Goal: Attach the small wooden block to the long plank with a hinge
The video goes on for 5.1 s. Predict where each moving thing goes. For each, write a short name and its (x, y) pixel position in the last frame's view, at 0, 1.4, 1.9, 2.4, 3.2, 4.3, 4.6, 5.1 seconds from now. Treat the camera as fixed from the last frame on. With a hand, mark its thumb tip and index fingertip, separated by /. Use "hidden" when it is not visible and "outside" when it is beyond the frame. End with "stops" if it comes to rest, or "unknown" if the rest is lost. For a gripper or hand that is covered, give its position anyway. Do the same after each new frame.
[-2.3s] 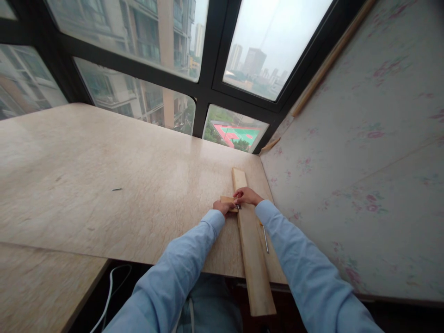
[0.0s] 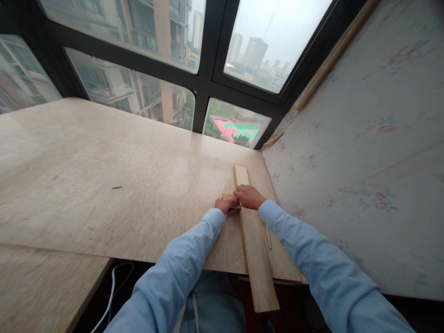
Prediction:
yellow and black screwdriver: (268, 235) (268, 235) (268, 235) (268, 235) (268, 235) (277, 185) (273, 185) (272, 184)
right hand: (238, 198)/(238, 197) (238, 198)/(237, 197) (238, 198)/(238, 198) (240, 198)/(239, 198) (265, 210)/(269, 207) (264, 187)/(266, 182) stops

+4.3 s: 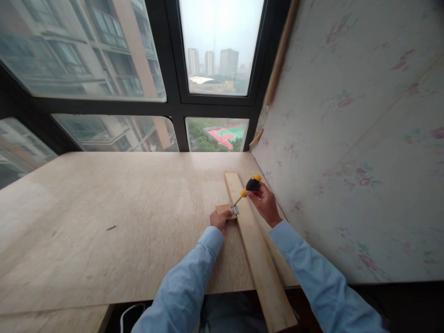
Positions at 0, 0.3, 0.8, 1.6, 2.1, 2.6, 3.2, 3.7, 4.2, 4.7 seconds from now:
yellow and black screwdriver: (246, 191) (241, 193) (238, 192) (230, 193) (219, 197) (213, 202) stops
right hand: (247, 191)/(250, 185) (244, 193)/(247, 187) (244, 192)/(247, 186) (241, 191)/(246, 169) (236, 183)/(246, 181) (241, 188)/(236, 178) (236, 182)/(235, 174) (236, 180)/(249, 180) (240, 187)/(241, 181) (241, 189)/(236, 177)

